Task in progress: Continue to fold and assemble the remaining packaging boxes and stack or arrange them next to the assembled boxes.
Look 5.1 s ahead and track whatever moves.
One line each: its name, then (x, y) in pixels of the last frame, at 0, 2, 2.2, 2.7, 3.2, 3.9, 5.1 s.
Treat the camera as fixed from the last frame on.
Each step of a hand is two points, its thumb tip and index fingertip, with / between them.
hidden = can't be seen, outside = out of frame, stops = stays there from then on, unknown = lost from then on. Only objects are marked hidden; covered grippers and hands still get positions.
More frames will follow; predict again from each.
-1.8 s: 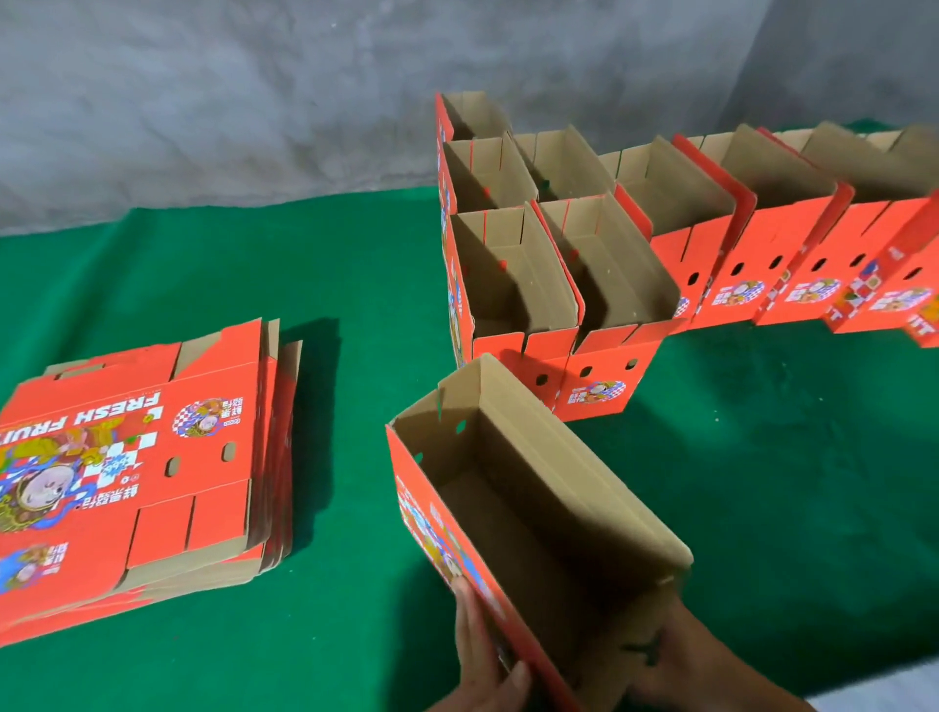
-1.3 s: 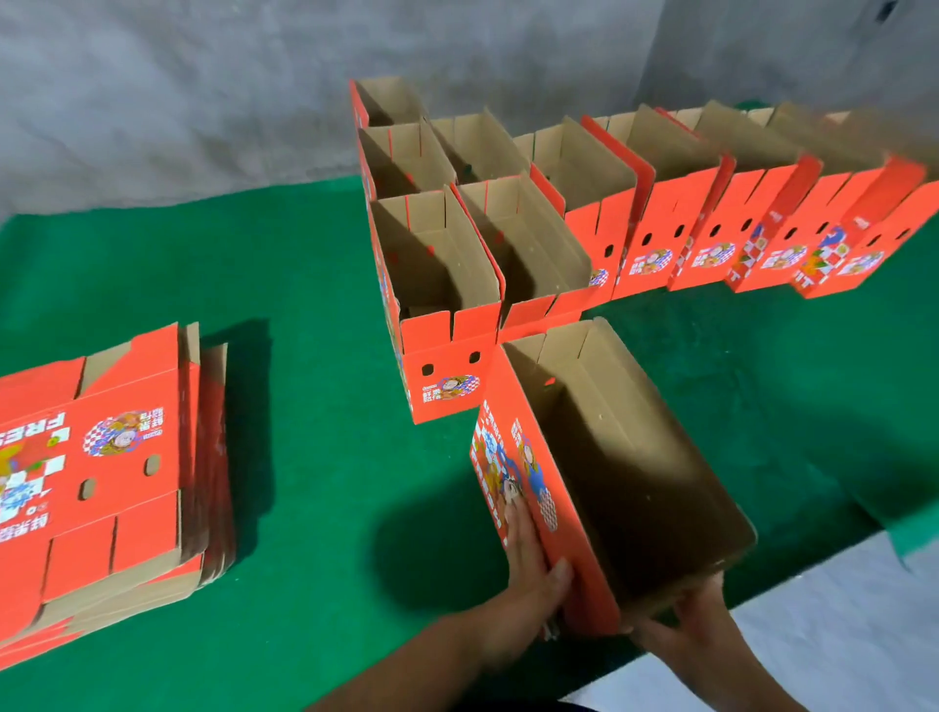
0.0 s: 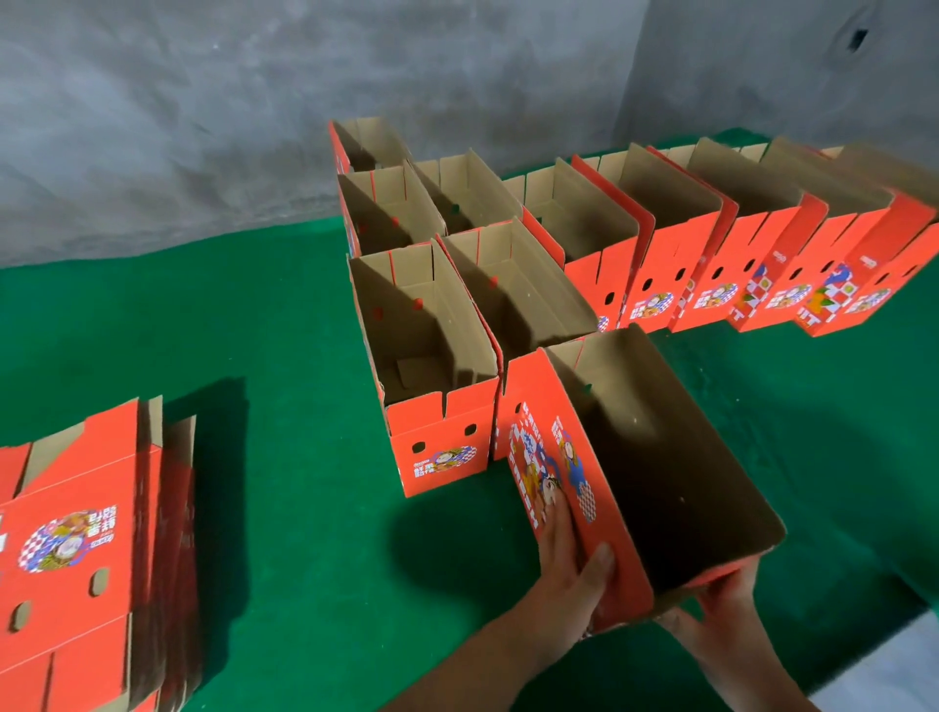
red cardboard fruit box: (631, 477) (757, 463) (712, 410) (626, 315) (605, 341) stops
red cardboard fruit box: (70, 558) (70, 558) (70, 558) (70, 558) (70, 558) outside (245, 664)
left hand: (613, 551)/(553, 485) (750, 488)/(649, 449) (661, 395)/(630, 410) (597, 359)/(586, 373) (599, 393)/(612, 401) (142, 622)/(104, 575) (63, 704)/(149, 659)
right hand: (636, 618)/(710, 523) (773, 601)/(808, 541) (744, 490)/(750, 465) (635, 381)/(674, 361) (600, 400)/(581, 399) (200, 599)/(211, 578) (422, 506)/(401, 523)

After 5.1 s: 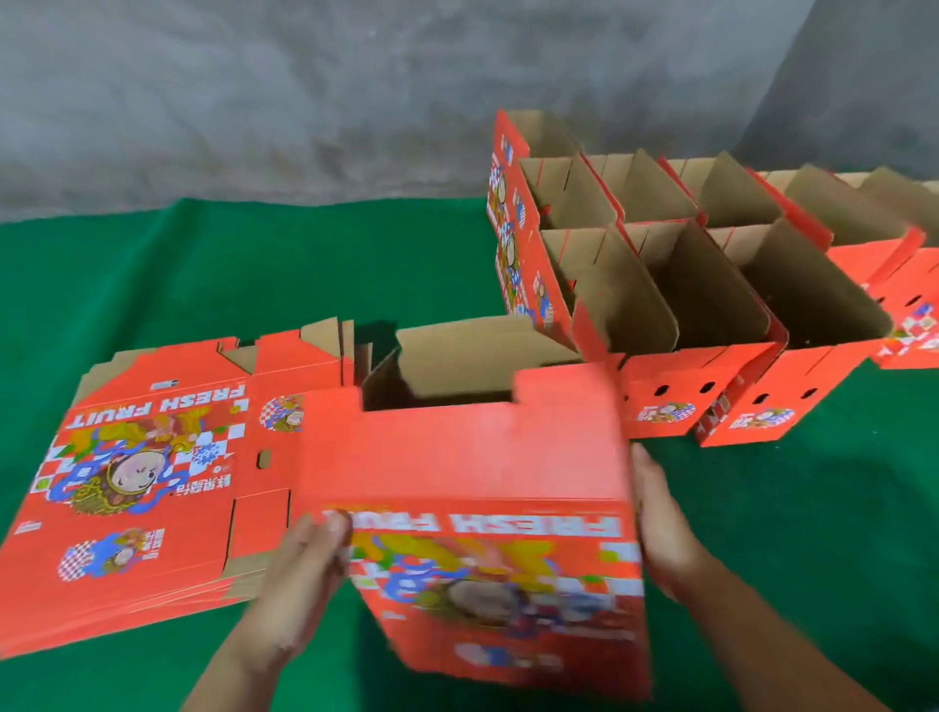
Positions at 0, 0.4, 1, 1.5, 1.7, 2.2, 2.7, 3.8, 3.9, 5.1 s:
red cardboard fruit box: (484, 521) (502, 514) (533, 501) (531, 506) (533, 504) (528, 506) (519, 512) (526, 533) (526, 536) (635, 585)

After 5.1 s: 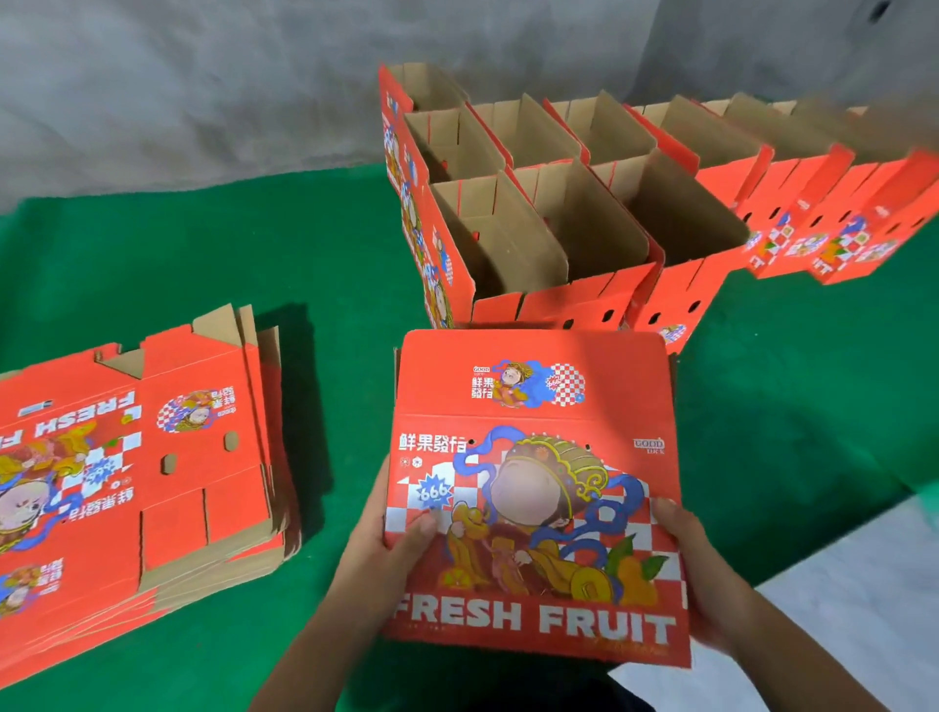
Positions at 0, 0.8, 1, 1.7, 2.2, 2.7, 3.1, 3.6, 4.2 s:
red cardboard fruit box: (536, 496) outside outside outside (819, 116) (723, 171) stops
red cardboard fruit box: (110, 477) (110, 477) (110, 477) (110, 477) (110, 477) (110, 477) (110, 477) (41, 490) (220, 469)
left hand: (446, 513)/(414, 460) (772, 447)/(721, 368) (817, 357)/(788, 308) (785, 308)/(760, 288) (751, 296)/(719, 266) (665, 319)/(670, 310) (458, 401)/(458, 383) (248, 428)/(252, 419) (231, 488)/(190, 456)

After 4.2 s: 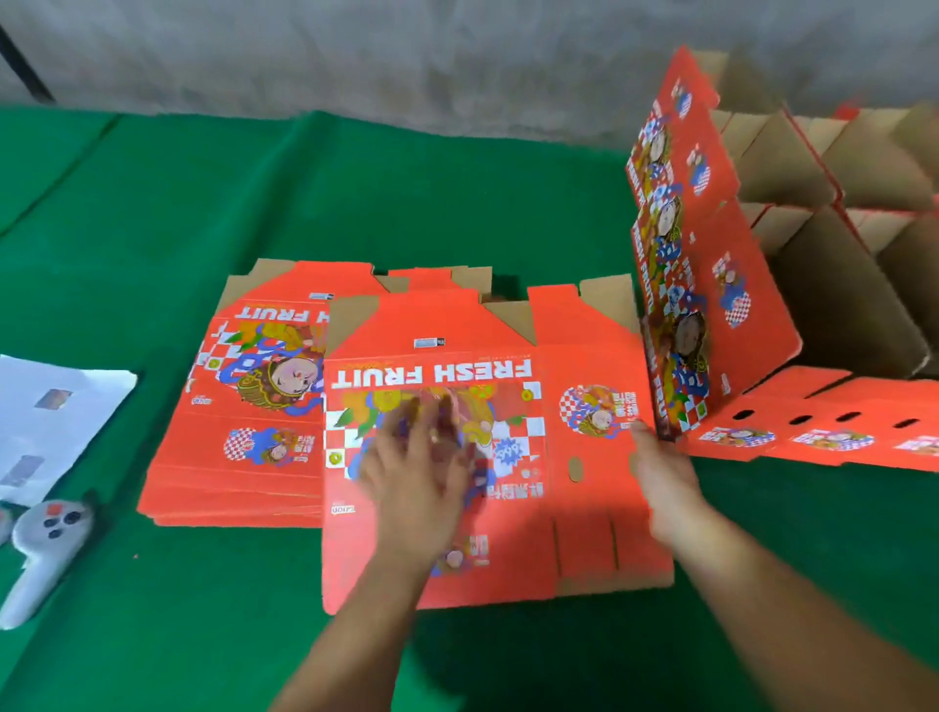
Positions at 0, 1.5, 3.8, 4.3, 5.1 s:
red cardboard fruit box: (491, 440) (682, 447) (661, 491) (631, 499) (634, 500)
left hand: (465, 450)/(435, 403) (799, 577)/(653, 444) (635, 398)/(586, 296) (676, 404)/(643, 401) (699, 435)/(672, 371)
right hand: (638, 419)/(631, 441) (740, 619)/(810, 519) outside/(901, 474) (922, 501)/(933, 410) (893, 429)/(913, 358)

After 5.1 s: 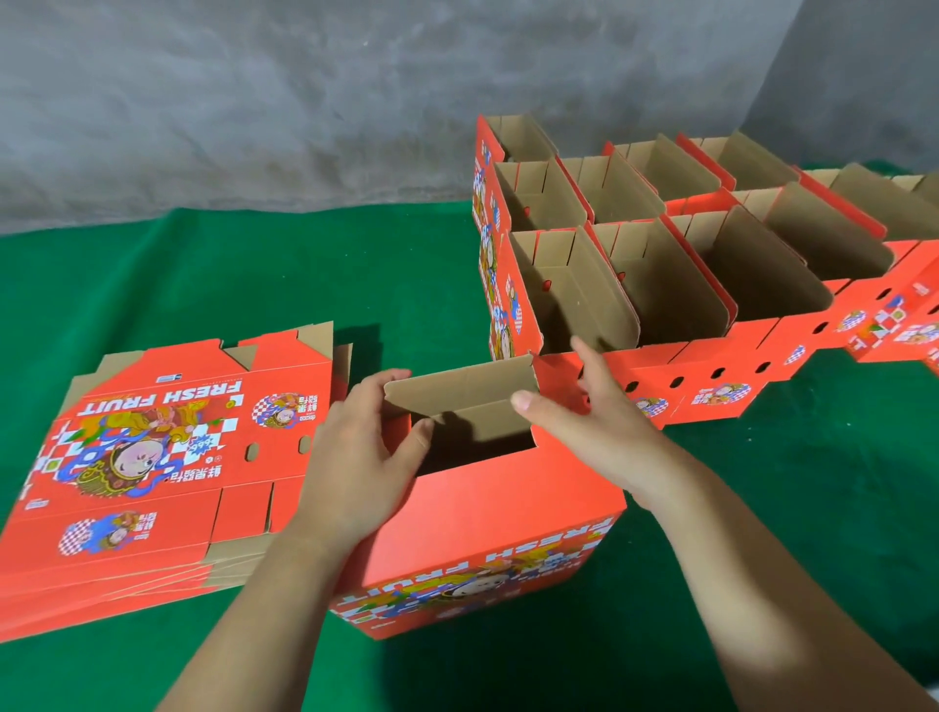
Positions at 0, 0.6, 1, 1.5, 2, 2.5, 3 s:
red cardboard fruit box: (477, 499) (471, 501) (466, 500) (458, 484) (462, 487) (459, 488) (463, 481)
left hand: (424, 424)/(407, 378) (423, 406)/(406, 368) (452, 460)/(322, 367) (316, 379)/(348, 352) (387, 408)/(365, 376) (410, 439)/(401, 394) (367, 357)/(387, 410)
right hand: (526, 386)/(577, 331) (558, 442)/(567, 372) (554, 450)/(584, 360) (507, 494)/(489, 445) (491, 487)/(488, 413) (566, 438)/(596, 374) (561, 475)/(551, 434)

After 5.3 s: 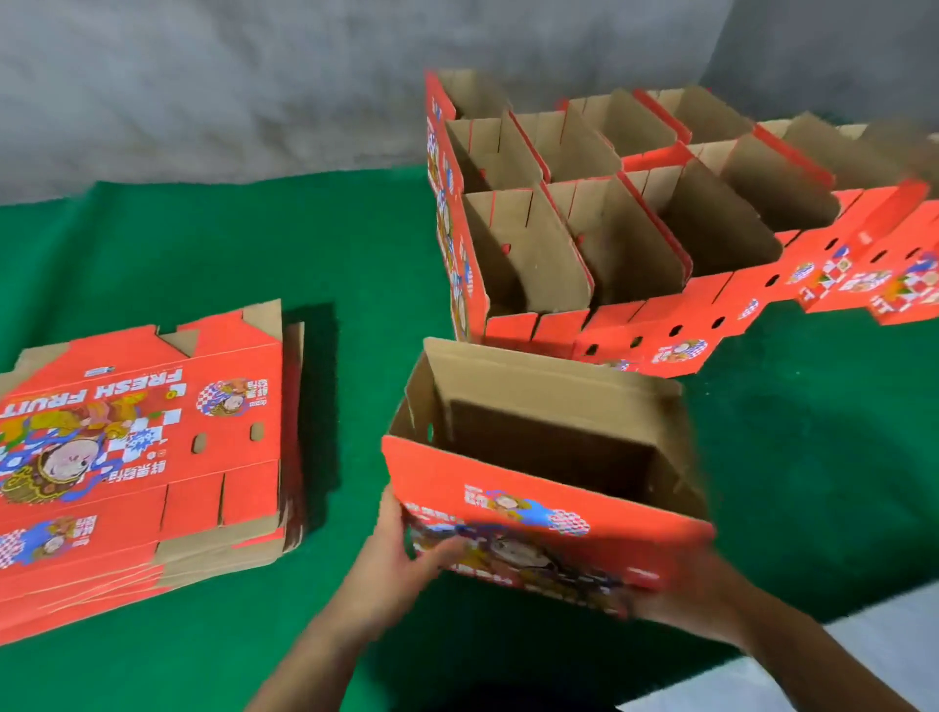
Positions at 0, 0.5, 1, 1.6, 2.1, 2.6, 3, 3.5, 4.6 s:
red cardboard fruit box: (543, 477) (785, 527) outside (906, 337) (831, 281) (773, 239) (760, 282) (760, 282) hidden
red cardboard fruit box: (125, 455) (125, 455) (125, 455) (125, 455) (125, 455) (125, 455) (125, 455) (125, 455) (275, 424)
left hand: (467, 546)/(429, 477) (644, 541)/(605, 460) outside/(869, 360) (903, 403)/(869, 373) unknown

